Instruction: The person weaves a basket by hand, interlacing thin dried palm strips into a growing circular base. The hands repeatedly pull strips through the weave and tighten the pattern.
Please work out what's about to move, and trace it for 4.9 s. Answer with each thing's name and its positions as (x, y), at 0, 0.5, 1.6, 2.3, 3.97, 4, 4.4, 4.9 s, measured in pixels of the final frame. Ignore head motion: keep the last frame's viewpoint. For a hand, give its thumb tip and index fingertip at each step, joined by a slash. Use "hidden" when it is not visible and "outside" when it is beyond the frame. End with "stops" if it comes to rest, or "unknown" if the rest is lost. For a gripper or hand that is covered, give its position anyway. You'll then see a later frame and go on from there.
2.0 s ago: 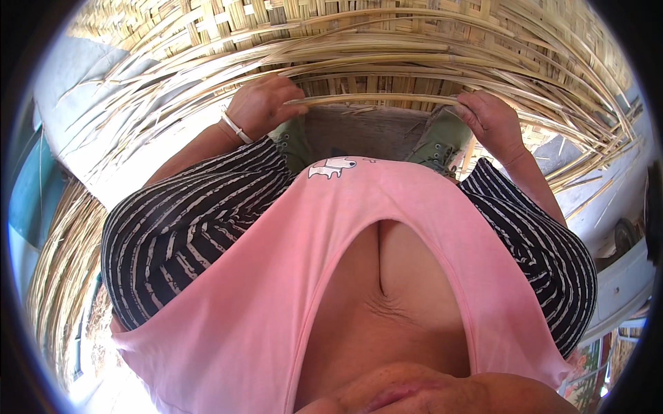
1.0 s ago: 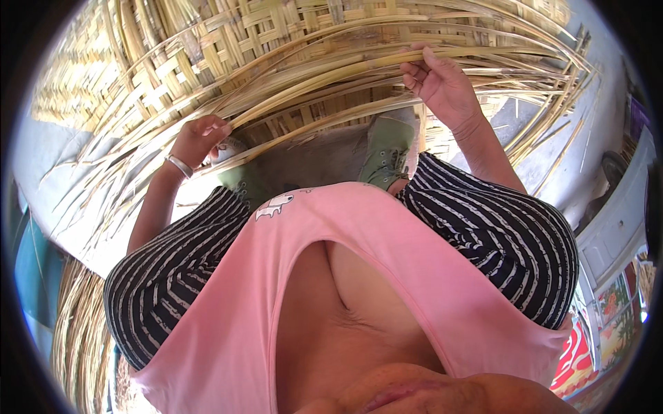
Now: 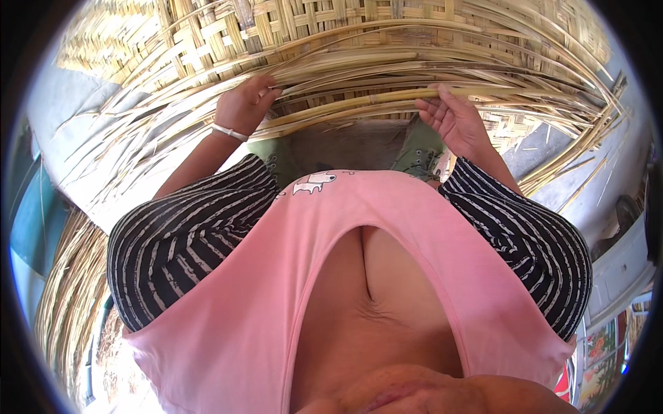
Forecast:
left hand: (277, 94)/(271, 85) (290, 97)/(288, 86) (273, 86)/(260, 68) (111, 154)/(110, 148) (371, 5)/outside (358, 0)/outside outside outside
right hand: (446, 85)/(432, 87) (430, 86)/(416, 107) (494, 45)/(477, 32) (543, 31)/(528, 18) (496, 11)/outside (495, 7)/outside outside (466, 54)/(467, 46)

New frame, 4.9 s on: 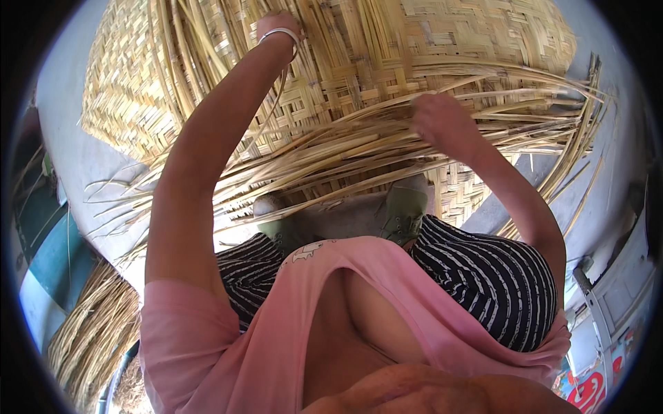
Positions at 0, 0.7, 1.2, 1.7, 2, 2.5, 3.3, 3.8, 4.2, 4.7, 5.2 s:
long flat dried palm strip: (289, 41) (288, 6) (285, 10) (280, 32) (278, 40) (292, 18) (273, 5) (282, 3) (275, 8) (281, 52) (283, 17)
left hand: (291, 16)/(291, 13) (296, 32)/(283, 26) (289, 6)/(295, 15) (284, 7)/(293, 14) outside/(297, 5) (279, 14)/(289, 16) (281, 5)/(289, 11) (292, 10)/(293, 18) (285, 17)/(282, 22) (294, 11)/(299, 19) (275, 11)/(289, 13)
right hand: (421, 120)/(420, 112) (393, 0)/outside outside outside outside outside outside outside outside outside outside

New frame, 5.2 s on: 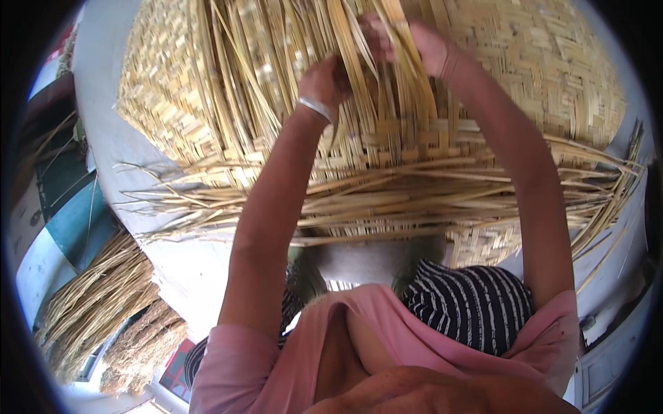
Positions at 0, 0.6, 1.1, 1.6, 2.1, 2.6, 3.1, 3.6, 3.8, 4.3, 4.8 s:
long flat dried palm strip: (338, 62) (352, 61) (386, 27) (407, 64) (416, 83) (397, 81) (397, 77) (399, 78) (399, 80) (401, 94) (405, 94)
left hand: (331, 55)/(345, 58) (371, 63)/(378, 68) (368, 79)/(381, 71) (329, 72)/(318, 81) (310, 86)/(327, 78) (321, 78)/(314, 74) (324, 76)/(313, 68) (338, 76)/(316, 78) (342, 82)/(321, 84) (343, 94)/(327, 86) (398, 118)/(391, 87)
right hand: (373, 18)/(357, 25) (373, 4)/(367, 13) outside (499, 65)/(491, 64) (472, 92)/(464, 96) (450, 81)/(457, 78) (520, 88)/(525, 79) (470, 82)/(475, 76) (454, 80)/(468, 80) (456, 97)/(469, 94) (456, 94)/(465, 92)

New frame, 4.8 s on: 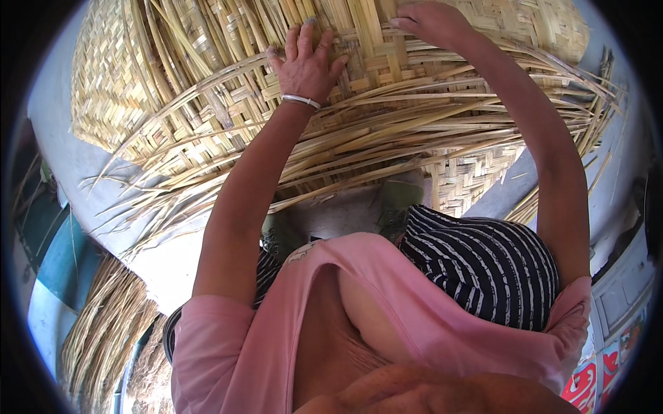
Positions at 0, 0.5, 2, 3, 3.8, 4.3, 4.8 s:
long flat dried palm strip: (347, 34) (349, 44) (351, 41) (357, 39) (280, 58) (286, 62) (241, 81)
left hand: (344, 60)/(331, 31) (342, 66)/(332, 41) (352, 62)/(324, 34) (359, 51)/(323, 32) (241, 68)/(232, 70) (260, 71)/(249, 77) (202, 102)/(202, 98)
right hand: (401, 25)/(411, 23) (397, 34)/(412, 35) (401, 36)/(411, 36) (403, 40)/(407, 38) (378, 46)/(341, 35) (392, 41)/(350, 37) (288, 61)/(286, 55)

